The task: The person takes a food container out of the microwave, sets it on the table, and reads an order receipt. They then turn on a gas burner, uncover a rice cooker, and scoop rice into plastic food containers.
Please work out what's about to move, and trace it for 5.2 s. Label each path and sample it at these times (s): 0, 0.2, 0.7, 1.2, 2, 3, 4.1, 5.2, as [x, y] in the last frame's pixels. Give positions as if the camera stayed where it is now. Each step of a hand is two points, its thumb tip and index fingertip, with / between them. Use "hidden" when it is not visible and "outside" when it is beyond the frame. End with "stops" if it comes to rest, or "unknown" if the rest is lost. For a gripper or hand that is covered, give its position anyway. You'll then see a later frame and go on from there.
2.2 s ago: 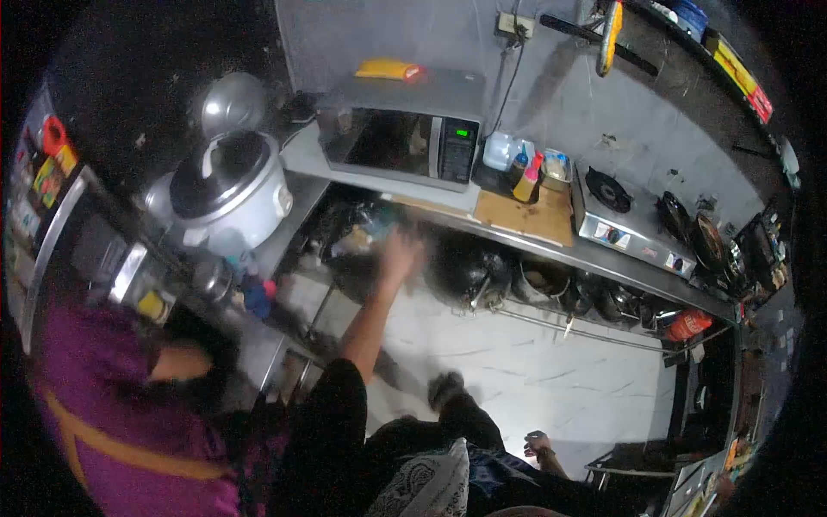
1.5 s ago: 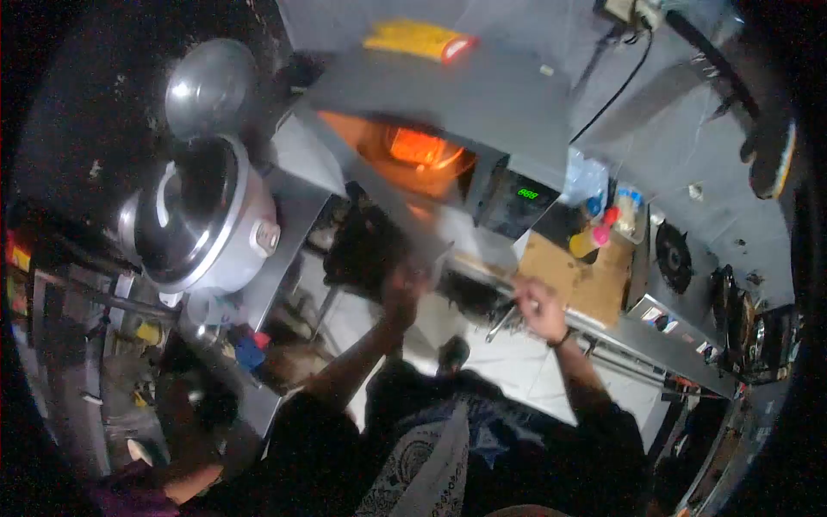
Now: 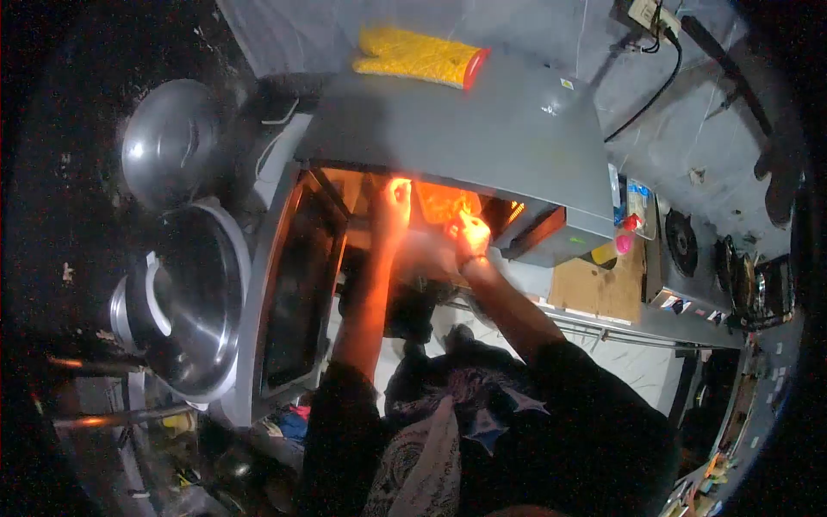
clear container of brown food: [443, 204] [446, 209] [450, 222] [464, 247] [632, 441] [674, 504] outside outside
left hand: [412, 187]/[408, 181] [413, 163]/[405, 154] [424, 179]/[414, 153] [432, 216]/[436, 217] [621, 407]/[623, 404] [686, 490]/[685, 490] outside [630, 475]/[630, 473]
right hand: [465, 210]/[460, 220] [471, 227]/[468, 235] [477, 248]/[479, 254] [492, 281]/[495, 282] [628, 463]/[627, 463] outside outside [631, 411]/[625, 408]

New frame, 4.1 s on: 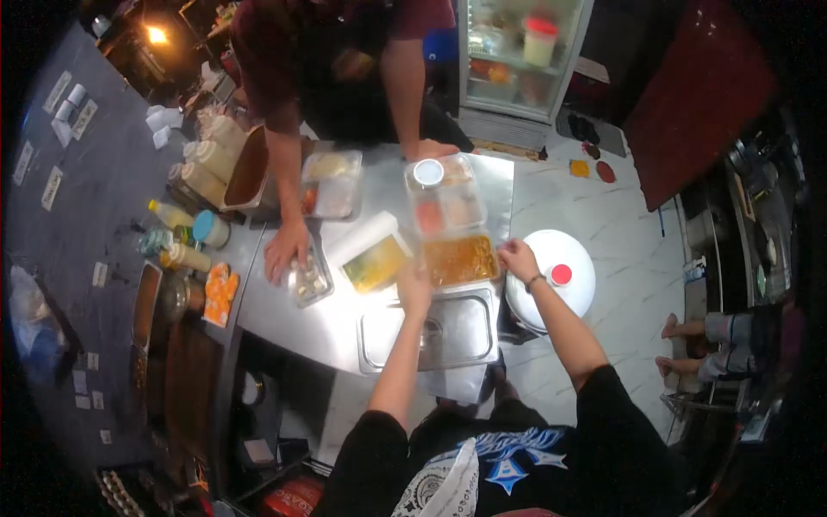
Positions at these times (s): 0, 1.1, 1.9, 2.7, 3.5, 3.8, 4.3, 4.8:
left hand: [429, 266]/[423, 260] [536, 407]/[528, 404] [739, 416]/[737, 413] unknown
right hand: [501, 251]/[505, 250] [589, 503]/[591, 500] [630, 508]/[627, 509] [629, 507]/[625, 506] [676, 475]/[671, 474] [669, 470]/[665, 469] [649, 429]/[646, 423] [595, 452]/[593, 446]

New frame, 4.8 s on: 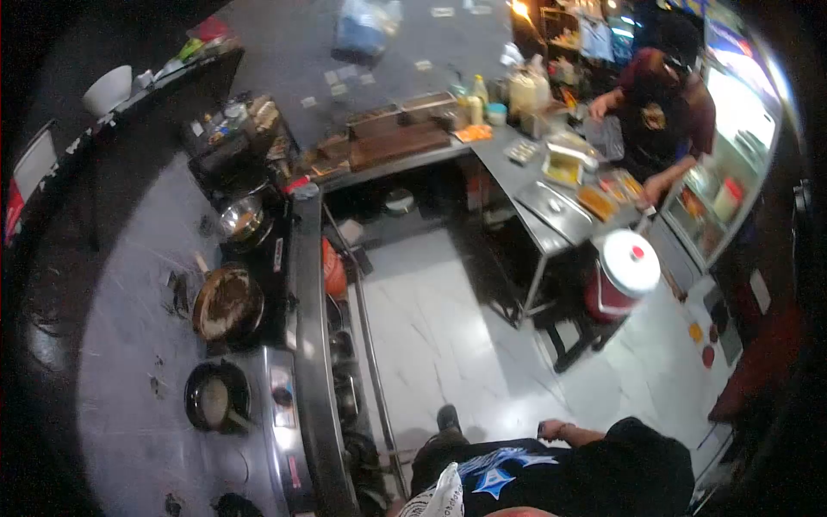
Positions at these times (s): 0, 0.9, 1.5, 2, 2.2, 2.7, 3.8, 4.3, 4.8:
gray pot holder: [305, 191] [305, 191] [304, 194] [323, 235] [362, 302] outside [347, 497] [321, 516] [316, 515]
left hand: [410, 493]/[411, 498] [357, 260]/[355, 261] [313, 192]/[313, 194] [334, 237]/[333, 238] [361, 299]/[361, 301] outside [343, 512]/[341, 506] outside [321, 490]/[312, 487]
right hand: [538, 437]/[541, 434] [484, 221]/[486, 221] [464, 197]/[467, 199] [446, 222]/[448, 225] [448, 242]/[449, 245] [404, 273]/[401, 273] [319, 377]/[311, 379] [291, 380]/[293, 382] [309, 382]/[308, 386]

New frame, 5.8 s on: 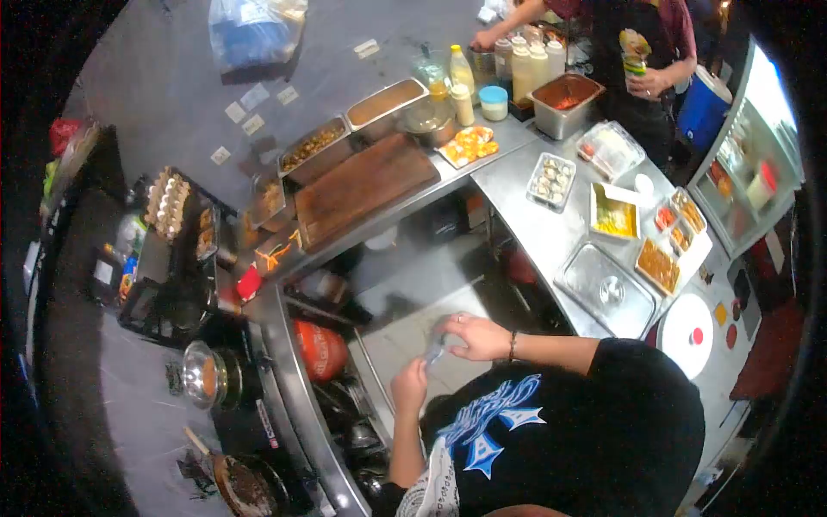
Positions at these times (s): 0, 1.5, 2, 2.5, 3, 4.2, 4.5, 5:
gray pot holder: [438, 341] [473, 160] stops
left hand: [424, 366]/[420, 362] [439, 181]/[443, 180] [519, 195]/[522, 191] [588, 193]/[592, 179] [596, 220]/[599, 219] [596, 199]/[590, 196] [595, 199]/[593, 197] [589, 213]/[593, 191]
right hand: [456, 352]/[446, 332] [466, 199]/[472, 196] [547, 233]/[550, 228] [656, 199]/[664, 202] [642, 226]/[645, 229] [632, 221]/[634, 227] [633, 220]/[633, 226] [632, 231]/[637, 232]

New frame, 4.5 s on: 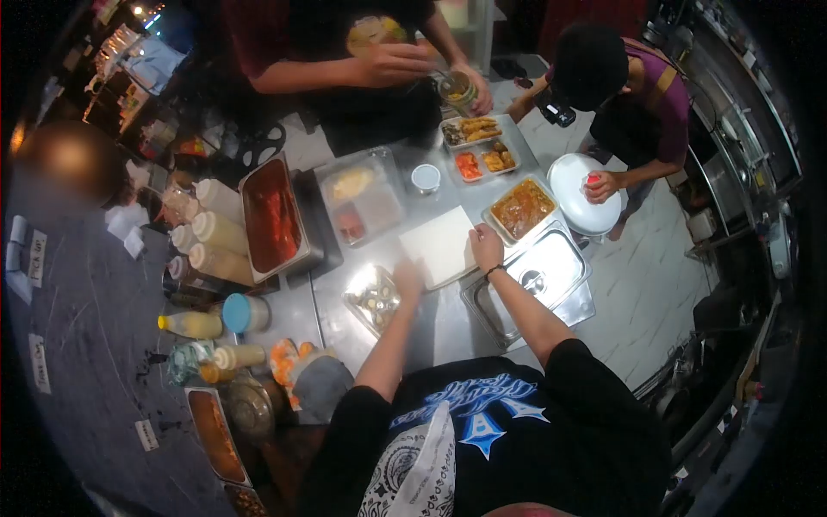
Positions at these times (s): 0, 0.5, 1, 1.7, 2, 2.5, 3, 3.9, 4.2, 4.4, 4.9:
left hand: [422, 258]/[415, 258] [446, 287]/[420, 266] [454, 300]/[433, 275] [393, 409]/[384, 405] [411, 430]/[401, 426] [399, 408]/[391, 403] [381, 411]/[372, 404] [398, 377]/[389, 368] [377, 349]/[369, 338] [293, 339]/[284, 327] [75, 296]/[62, 295]
right hand: [474, 231]/[479, 232] [489, 241]/[490, 232] [508, 304]/[507, 294] [445, 218]/[446, 194] [418, 192]/[428, 155] [426, 210]/[419, 171] [420, 189]/[423, 157] [491, 313]/[494, 310] [627, 300]/[629, 297] [603, 324]/[605, 323] [497, 331]/[500, 330]

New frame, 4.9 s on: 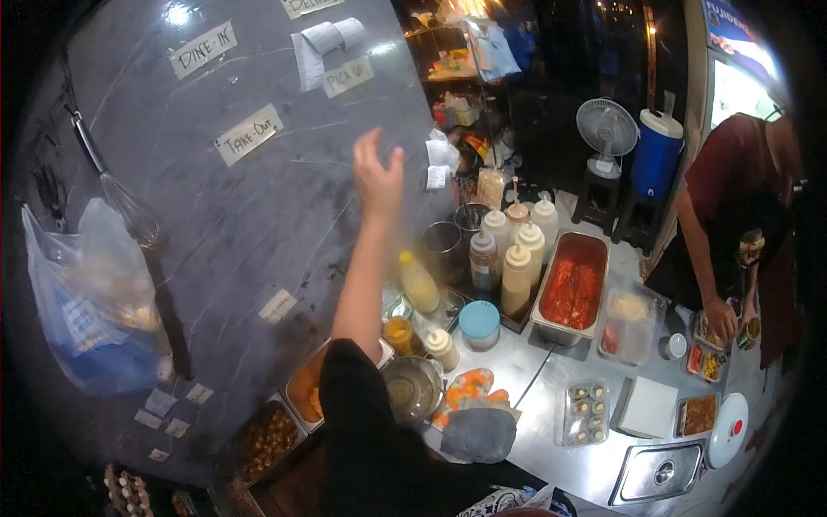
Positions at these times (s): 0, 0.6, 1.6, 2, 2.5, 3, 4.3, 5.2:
paper order receipt: [309, 59] [310, 57] [475, 292] [587, 421] [600, 505] [604, 516] [502, 330] [515, 300]
left hand: [400, 151]/[383, 131] [319, 76]/[304, 79] [465, 343]/[457, 330] [560, 464]/[552, 445] outside outside [490, 378]/[485, 360] [500, 343]/[498, 331]
right hand: [613, 488]/[613, 490] [596, 500]/[595, 502] outside outside outside outside [594, 498]/[591, 488] [569, 493]/[595, 483]

